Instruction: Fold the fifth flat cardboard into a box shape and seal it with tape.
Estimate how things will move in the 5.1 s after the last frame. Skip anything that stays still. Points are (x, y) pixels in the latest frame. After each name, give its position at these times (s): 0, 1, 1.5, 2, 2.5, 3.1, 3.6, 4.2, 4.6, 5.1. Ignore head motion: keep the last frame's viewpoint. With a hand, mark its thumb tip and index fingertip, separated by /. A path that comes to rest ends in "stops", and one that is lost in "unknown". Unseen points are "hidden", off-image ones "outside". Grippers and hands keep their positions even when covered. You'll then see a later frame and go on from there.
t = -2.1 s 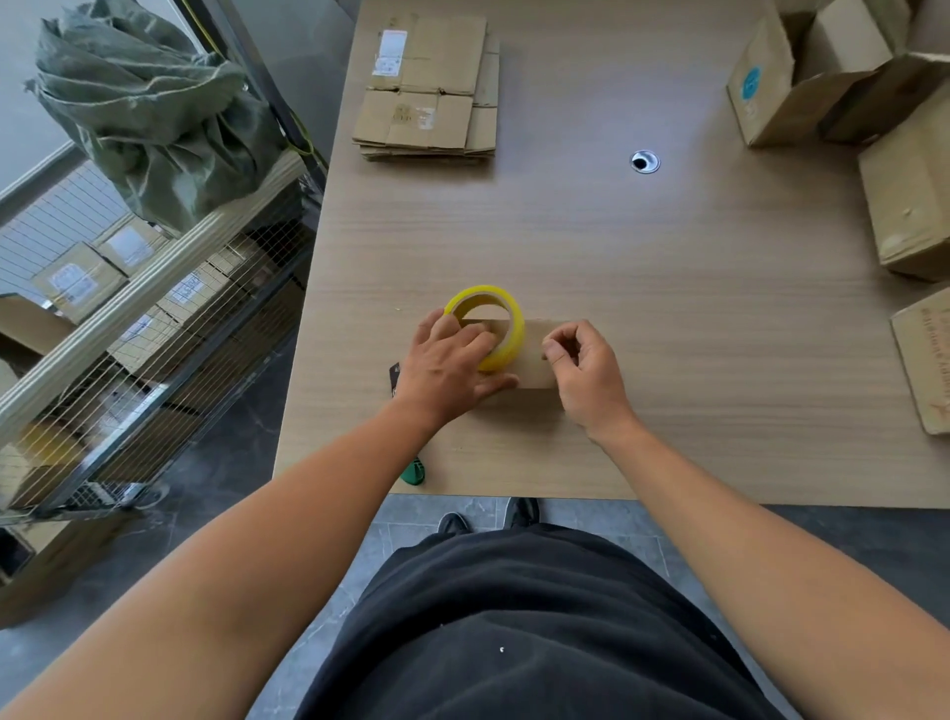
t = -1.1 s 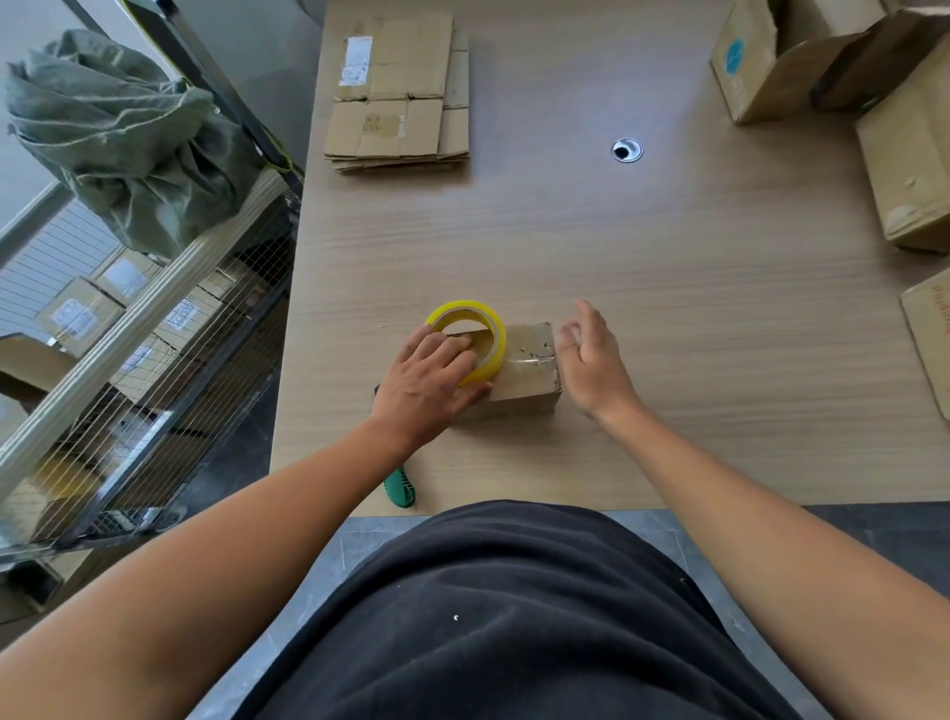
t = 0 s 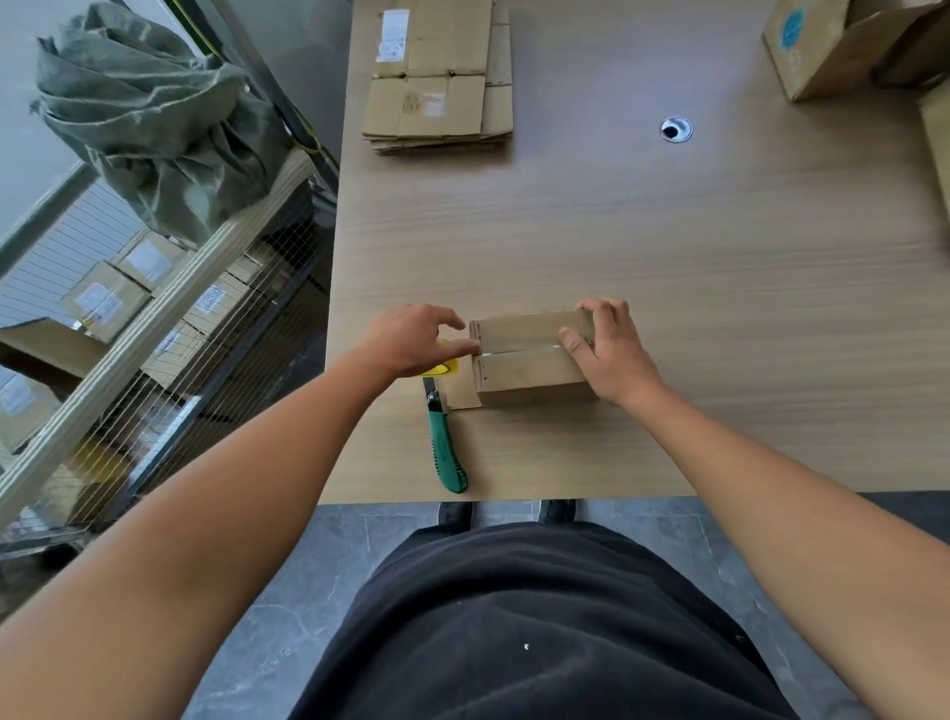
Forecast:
yellow tape roll: (430, 361) (436, 352) (441, 360) (392, 386) (400, 370) (410, 351) (423, 431) (525, 440) (541, 414) (531, 311)
green utility knife: (442, 434) (444, 429) (491, 345) (472, 375) (469, 393) (490, 346) (522, 371) (614, 345) (635, 331) (635, 269)
small narrow cardboard box: (534, 356) (534, 353) (531, 346) (515, 342) (514, 338) (530, 329) stops
left hand: (482, 343)/(463, 324) (482, 334)/(484, 313) (470, 334)/(465, 330) (434, 365)/(430, 364) (413, 349)/(405, 350) (427, 343)/(444, 335) (435, 403)/(451, 401) (557, 389)/(571, 402) (568, 372)/(582, 375) (550, 300)/(559, 284)
right hand: (564, 330)/(580, 310) (445, 447)/(461, 442) (483, 354)/(514, 345) (465, 377)/(489, 393) (459, 382)/(485, 408) (469, 362)/(504, 360) (507, 402)/(529, 380) (565, 404)/(570, 390) (595, 375)/(606, 378) (590, 292)/(602, 304)

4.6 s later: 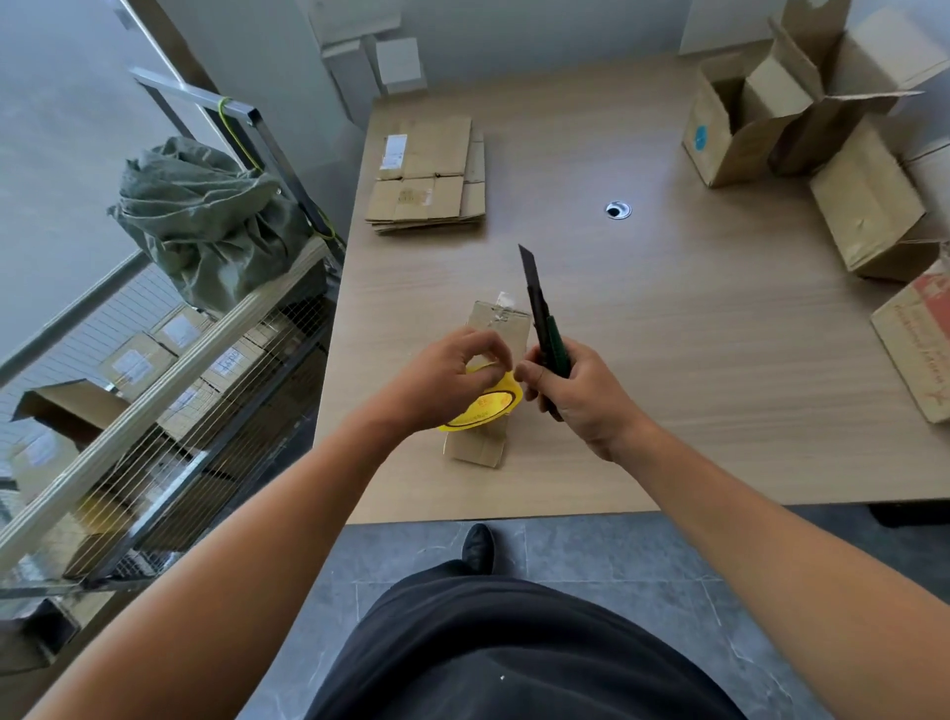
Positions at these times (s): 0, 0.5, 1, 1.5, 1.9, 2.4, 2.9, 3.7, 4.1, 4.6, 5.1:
yellow tape roll: (479, 402) (470, 321) (404, 301) (419, 314) (424, 323) (392, 334) (375, 325) (417, 480) (477, 502) (455, 420) (374, 387)
green utility knife: (546, 331) (552, 292) (577, 279) (554, 326) (476, 308) (464, 335) (472, 370) (494, 401) (558, 401) (560, 343) (580, 384)
left hand: (500, 368)/(510, 369) (486, 314)/(496, 306) (449, 295)/(447, 301) (467, 311)/(458, 315) (467, 313)/(459, 317) (432, 321)/(432, 325) (417, 310)/(419, 311) (451, 423)/(461, 424) (487, 454)/(501, 439) (458, 382)/(474, 388) (430, 375)/(420, 379)
right hand: (519, 368)/(527, 370) (521, 312)/(531, 322) (543, 299)/(558, 300) (530, 329)/(535, 338) (475, 313)/(482, 332) (463, 329)/(481, 354) (452, 345)/(488, 358) (459, 427)/(467, 434) (521, 428)/(530, 438) (519, 364)/(534, 368) (548, 390)/(557, 396)

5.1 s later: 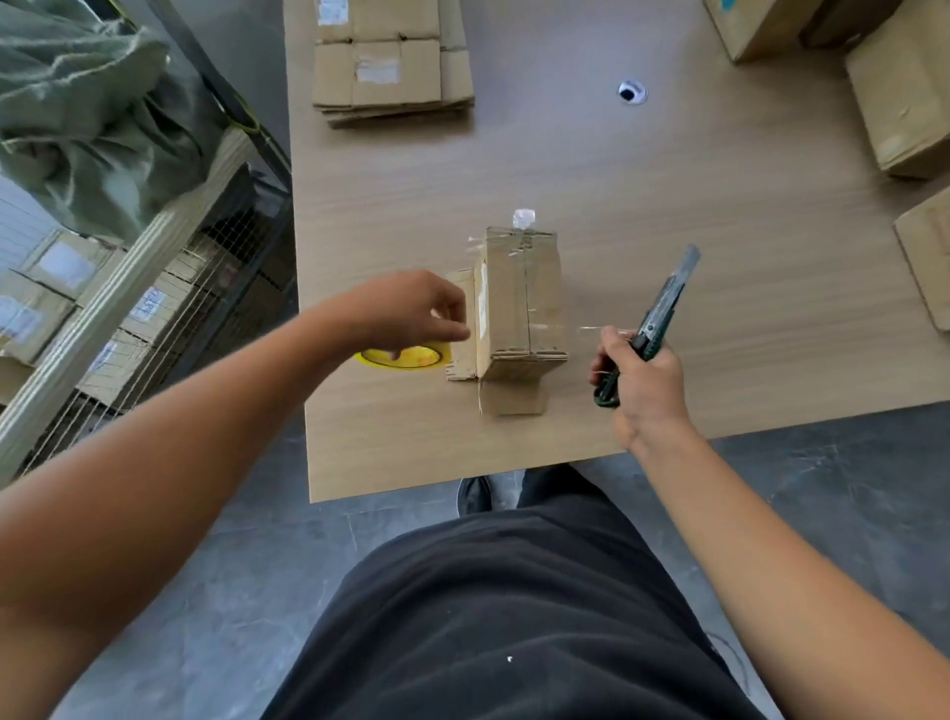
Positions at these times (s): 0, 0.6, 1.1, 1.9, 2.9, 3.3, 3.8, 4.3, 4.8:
yellow tape roll: (402, 352) (378, 366) (363, 387) (342, 414) (345, 423) stops
green utility knife: (649, 328) (528, 292) (462, 376) (434, 403) (440, 418) stops
small narrow cardboard box: (521, 301) (521, 301) (500, 305) (496, 304) (504, 289) (527, 269) (554, 249) (565, 243) (554, 247)
left hand: (467, 330)/(454, 334) (433, 336)/(420, 342) (420, 328)/(414, 331) (379, 436)/(383, 401) (497, 260)/(487, 222) (517, 244)/(488, 205) (526, 227)/(510, 208) (501, 245)/(486, 240) (541, 242)/(513, 231)
right hand: (604, 334)/(617, 342) (522, 306)/(531, 333) (450, 372)/(476, 387) (442, 427)/(452, 392) (521, 250)/(520, 220) (522, 202)/(516, 211) (572, 248)/(578, 218) (626, 222)/(603, 220) (580, 242)/(568, 227)

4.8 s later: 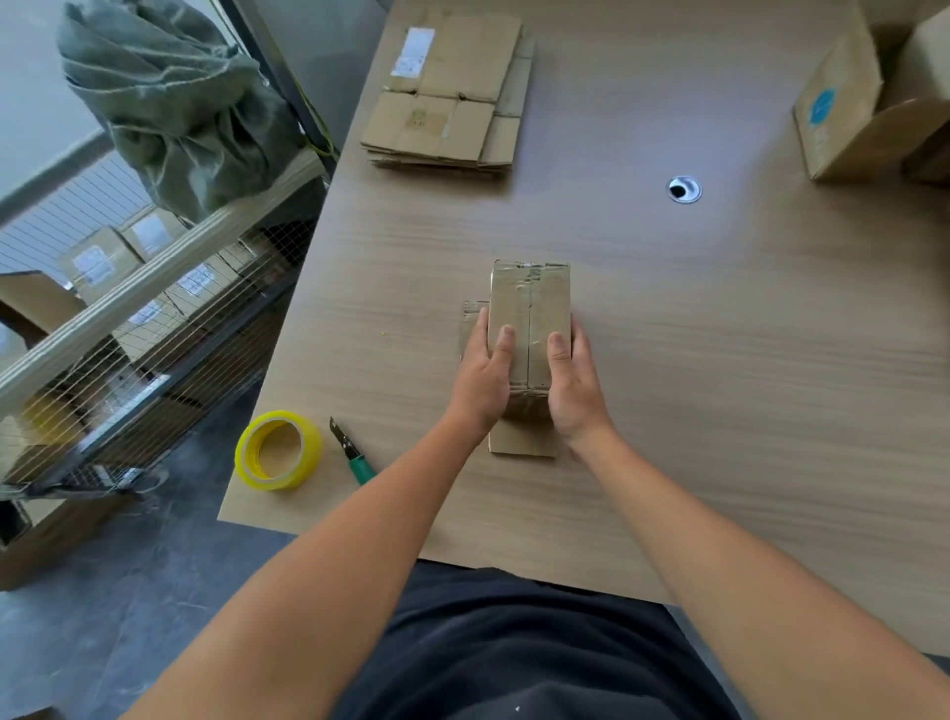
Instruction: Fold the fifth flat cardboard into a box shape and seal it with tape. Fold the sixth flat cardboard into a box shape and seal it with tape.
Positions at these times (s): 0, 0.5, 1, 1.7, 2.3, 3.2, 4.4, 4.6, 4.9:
small narrow cardboard box: (528, 333) (540, 290) (537, 400) (534, 391) (535, 394) (552, 396) (905, 239) stops
left hand: (508, 325)/(494, 305) (500, 313)/(498, 269) (485, 372)/(492, 380) (476, 444)/(488, 416) (521, 509)/(507, 408) (500, 421)/(503, 405) (852, 151)/(818, 150) (655, 114)/(625, 99) (462, 99)/(426, 89)
right hand: (554, 335)/(553, 315) (581, 286)/(569, 284) (569, 375)/(581, 371) (613, 448)/(607, 406) (551, 499)/(590, 413) (559, 487)/(594, 408) outside (779, 91)/(779, 61) (525, 101)/(538, 79)

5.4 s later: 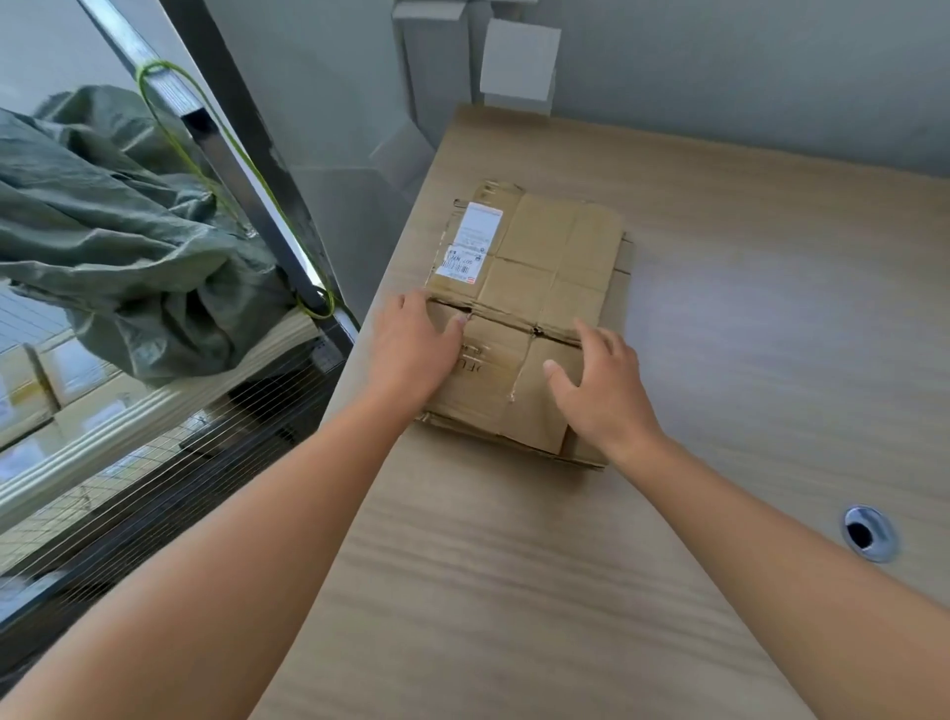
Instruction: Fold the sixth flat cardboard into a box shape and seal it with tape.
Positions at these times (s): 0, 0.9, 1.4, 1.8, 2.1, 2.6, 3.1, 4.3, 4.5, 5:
cardboard box with white shipping label: (517, 309) outside hidden hidden outside outside outside outside outside outside
left hand: (461, 311)/(425, 290) outside unknown
right hand: (550, 360)/(578, 321) outside unknown

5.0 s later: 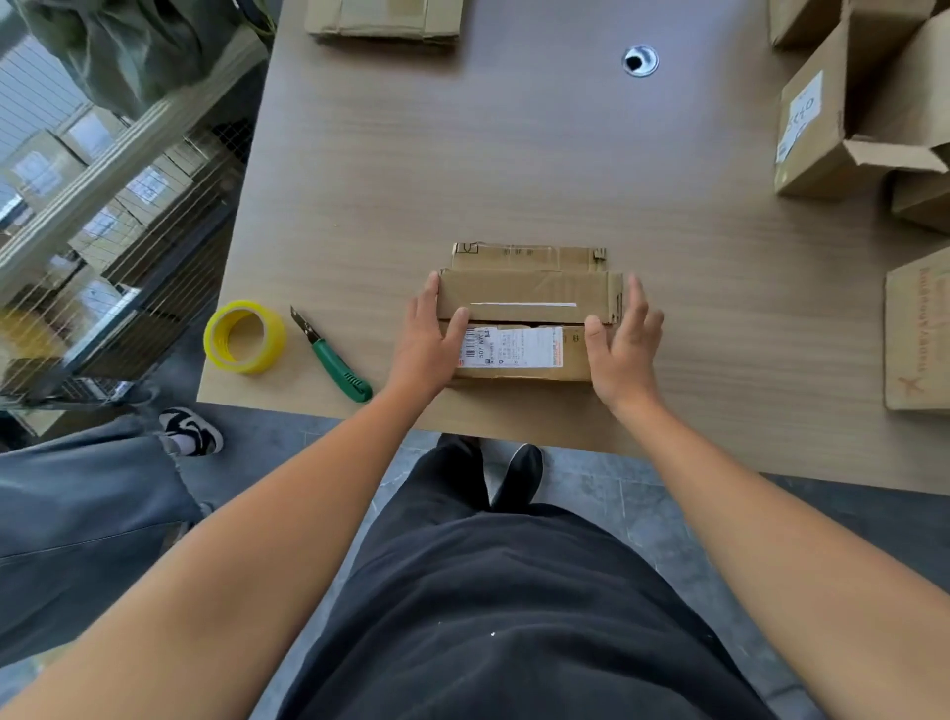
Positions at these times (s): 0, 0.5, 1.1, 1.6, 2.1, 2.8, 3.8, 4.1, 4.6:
yellow tape roll: (245, 337) (245, 337) (269, 297) (419, 278) (419, 283) (412, 279) (319, 290) (329, 284) (321, 293)
cardboard box with white shipping label: (528, 316) (501, 294) (451, 299) (451, 292) (455, 286) (445, 287) (437, 297) (443, 288) (453, 282)
left hand: (462, 309)/(433, 275) (335, 313)/(324, 290) (279, 330)/(280, 306) (422, 321)/(425, 294) (434, 333)/(426, 302) (431, 322)/(415, 302) (357, 282)/(349, 282) (368, 277)/(363, 272) (366, 276)/(378, 227)
right hand: (590, 322)/(630, 283) (481, 326)/(489, 279) (433, 327)/(448, 272) (450, 320)/(459, 281) (456, 308)/(459, 312) (539, 296)/(536, 305) (459, 285)/(503, 241) (468, 280)/(506, 239) (317, 386)/(332, 329)

